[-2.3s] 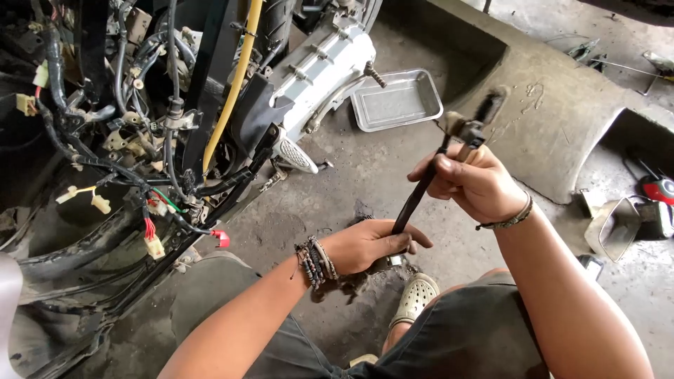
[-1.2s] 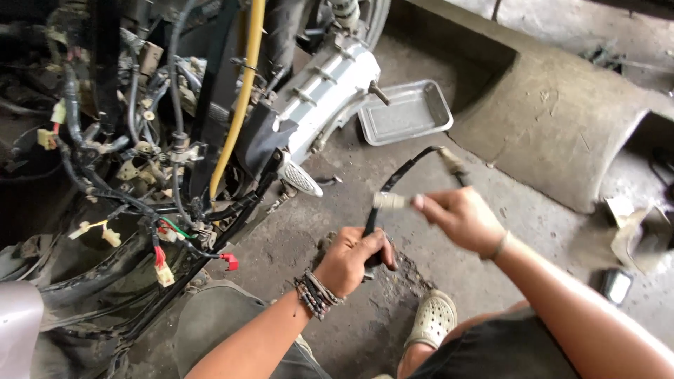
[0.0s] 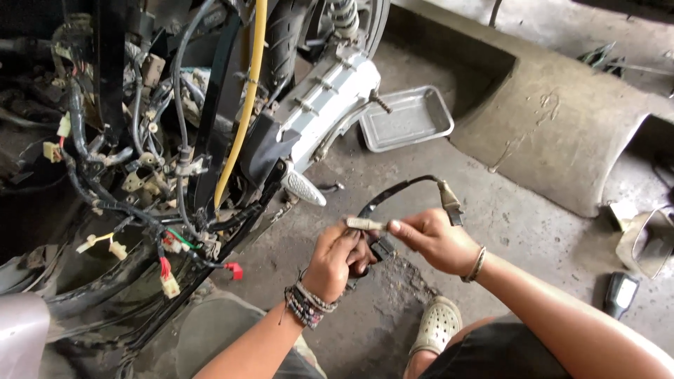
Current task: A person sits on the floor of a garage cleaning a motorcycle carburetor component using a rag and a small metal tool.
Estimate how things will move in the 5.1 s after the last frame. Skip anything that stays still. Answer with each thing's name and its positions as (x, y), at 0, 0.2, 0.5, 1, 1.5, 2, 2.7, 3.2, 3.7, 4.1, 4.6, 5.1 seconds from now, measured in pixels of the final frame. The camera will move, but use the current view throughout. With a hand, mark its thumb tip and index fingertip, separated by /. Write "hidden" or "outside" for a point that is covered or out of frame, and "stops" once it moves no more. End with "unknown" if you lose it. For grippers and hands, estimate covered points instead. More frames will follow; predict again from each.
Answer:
dirty cream toothbrush: (385, 226) (402, 202) (396, 212) (400, 207) (388, 206) (386, 205) (417, 187) (428, 182) (417, 191) (459, 163) (425, 195) (426, 197)
black cable with switch and connector: (381, 197) (368, 206) (373, 194) (359, 203) (358, 196) (351, 209) (369, 205) (368, 204) (398, 232) (396, 212) (378, 205) (390, 213)
dirty brown rag: (345, 292) (349, 289) (345, 284) (342, 287) (339, 289) (336, 291) (337, 294) (339, 296) (350, 316) hidden hidden hidden
left hand: (355, 231)/(375, 238) (353, 231)/(374, 232) (348, 229)/(365, 237) (348, 227)/(364, 235) (349, 218)/(365, 223) (345, 218)/(357, 230) (354, 223)/(366, 236) (350, 222)/(362, 235) (388, 242)/(402, 259) (390, 215)/(400, 235) (372, 210)/(386, 230) (384, 216)/(394, 238)
right hand: (390, 225)/(414, 252) (402, 208)/(423, 243) (399, 214)/(416, 244) (397, 207)/(411, 242) (389, 206)/(408, 237) (388, 205)/(411, 233) (420, 188)/(436, 220) (434, 183)/(448, 208) (409, 205)/(414, 212) (453, 184)/(444, 186) (430, 198)/(453, 220) (432, 198)/(455, 218)

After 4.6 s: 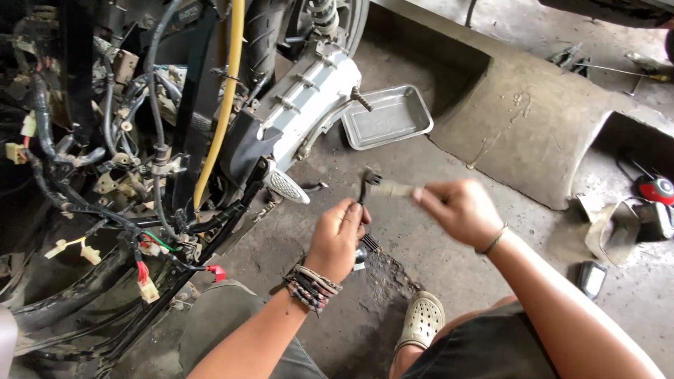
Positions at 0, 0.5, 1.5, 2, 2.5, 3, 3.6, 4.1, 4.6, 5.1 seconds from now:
dirty cream toothbrush: (406, 192) (408, 193) (438, 209) (435, 194) (453, 178) (411, 197) (436, 168) (422, 194) (435, 171) (448, 185)
black cable with switch and connector: (361, 202) (373, 209) (413, 208) (404, 202) (387, 189) (382, 202) (384, 206) (392, 220) (412, 233) (372, 203)
dirty brown rag: hidden hidden (384, 278) (375, 275) (365, 273) (355, 270) (347, 274) (344, 286) (359, 225) (302, 238)
left hand: (355, 207)/(370, 226) (367, 212)/(377, 234) (408, 202)/(415, 223) (397, 204)/(403, 225) (380, 192)/(391, 213) (378, 198)/(386, 216) (379, 209)/(380, 230) (386, 223)/(398, 235) (405, 225)/(419, 240) (370, 211)/(378, 223)
right hand: (412, 194)/(434, 215) (413, 194)/(436, 213) (445, 209)/(467, 233) (441, 197)/(460, 219) (462, 182)/(476, 212) (422, 197)/(451, 210) (448, 171)/(474, 187) (409, 199)/(404, 176) (414, 184)/(418, 200) (460, 187)/(461, 208)

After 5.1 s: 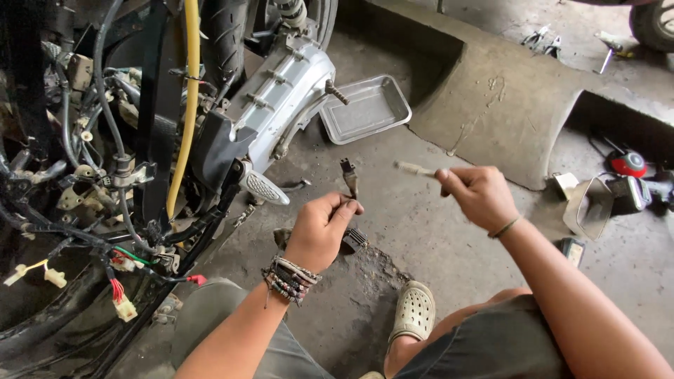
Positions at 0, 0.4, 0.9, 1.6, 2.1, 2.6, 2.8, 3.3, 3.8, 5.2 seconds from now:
dirty cream toothbrush: (430, 173) (394, 193) (419, 174) (421, 169) (422, 163) (406, 165) (407, 162) (415, 172) (378, 198) (384, 189)
black cable with switch and connector: (353, 197) (357, 206) (356, 203) (356, 199) (361, 203) (378, 209) (373, 202) (346, 189) (356, 199) (355, 186)
dirty brown rag: (283, 238) hidden hidden hidden hidden hidden hidden (332, 264) hidden hidden
left hand: (351, 205)/(361, 216) (359, 212)/(362, 228) (356, 208)/(357, 216) (356, 204)/(355, 215) (361, 204)/(361, 214) (373, 214)/(388, 223) (370, 206)/(382, 216) (346, 195)/(357, 205) (355, 202)/(361, 217) (356, 191)/(362, 207)
right hand: (441, 174)/(444, 195) (409, 194)/(428, 213) (435, 177)/(457, 195) (435, 171)/(460, 192) (427, 173)/(431, 178) (387, 176)/(384, 177) (399, 177)/(396, 167) (426, 177)/(447, 194) (392, 194)/(424, 209) (399, 190)/(430, 200)

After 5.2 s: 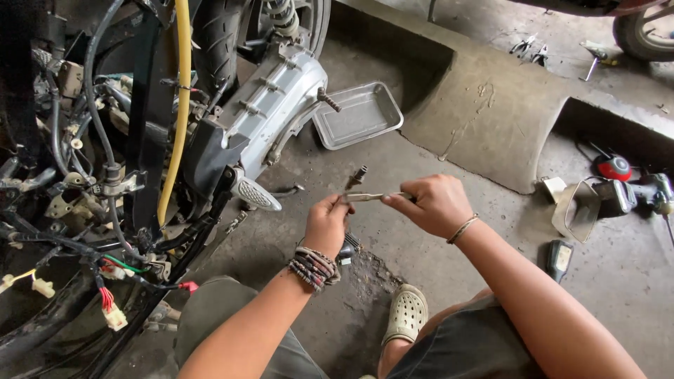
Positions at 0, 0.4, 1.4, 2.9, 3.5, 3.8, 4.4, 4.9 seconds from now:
dirty cream toothbrush: (375, 197) (368, 195) (380, 185) (385, 196) (405, 175) (411, 167) (388, 187) (406, 163)
black cable with switch and connector: (347, 195) (352, 196) (350, 201) (361, 206) (346, 195) (346, 197) (364, 201) (346, 193)
left hand: (347, 199)/(353, 215) (350, 200)/(358, 215) (349, 204)/(355, 221) (360, 215)/(362, 233) (347, 202)/(352, 220) (346, 203)/(352, 221) (363, 208)/(366, 225) (348, 201)/(354, 219)
right hand: (389, 198)/(419, 208) (387, 193)/(417, 207) (391, 184)/(418, 195) (393, 200)/(421, 203) (414, 182)/(440, 191) (423, 171)/(450, 185) (400, 189)/(426, 195) (415, 174)/(439, 186)

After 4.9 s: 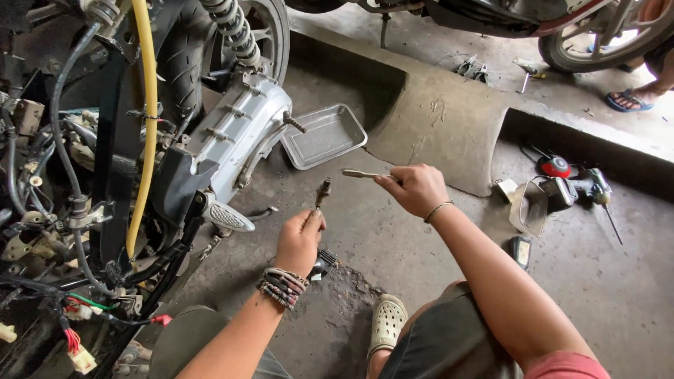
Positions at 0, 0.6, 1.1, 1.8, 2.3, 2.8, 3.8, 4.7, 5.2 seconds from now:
dirty cream toothbrush: (371, 176) (423, 141) (384, 141) (344, 206) (349, 189) (370, 181) (364, 175) (340, 207) (374, 197)
black cable with switch and connector: (317, 208) (320, 209) (325, 196) (323, 205) (313, 208) (313, 202) (324, 205) (314, 207) (293, 212)
left hand: (320, 215)/(327, 232) (321, 215)/(328, 230) (327, 202)/(335, 217) (326, 214)/(332, 229) (313, 211)/(320, 227) (315, 207)/(322, 224) (326, 212)/(332, 228) (317, 214)/(324, 229) (295, 216)/(303, 231)
right hand: (380, 185)/(403, 195) (423, 150)/(449, 134) (389, 153)/(399, 133) (356, 204)/(372, 216) (361, 189)/(381, 199) (378, 184)/(389, 200) (374, 180)/(392, 193) (353, 206)/(372, 219) (381, 205)/(397, 208)

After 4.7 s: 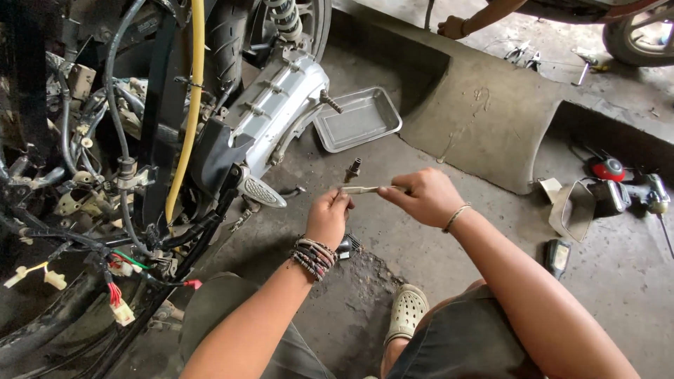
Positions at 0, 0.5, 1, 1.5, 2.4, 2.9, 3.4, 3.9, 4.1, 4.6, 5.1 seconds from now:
dirty cream toothbrush: (371, 189) (406, 182) (351, 231) (367, 218) (374, 217) (436, 246) (425, 246) (425, 252) stops
black cable with switch and connector: (343, 187) (322, 191) (307, 241) (325, 247) (374, 283) stops
dirty brown rag: hidden hidden (288, 248) (301, 252) stops
small black ribbed bit holder: (352, 243) (352, 243) (345, 243) (357, 231) (351, 233) (325, 233) (345, 234) (374, 235) (370, 235) (330, 223) (354, 230)
left hand: (346, 195)/(352, 210) (323, 196)/(330, 211) (306, 245)/(315, 252) (329, 252)/(332, 263) (361, 246)/(342, 218) (329, 232)/(322, 226) (343, 230)/(347, 227) (382, 242)/(380, 214) (377, 242)/(377, 213) (333, 217)/(331, 213) (356, 221)/(356, 222)
right hand: (384, 190)/(403, 205) (412, 191)/(429, 196) (347, 245)/(367, 232) (359, 228)/(365, 235) (370, 241)/(364, 229) (420, 250)/(422, 255) (436, 246)/(445, 241) (379, 233)/(368, 233) (374, 237)/(366, 235) (389, 225)/(387, 210) (447, 159)/(449, 160)

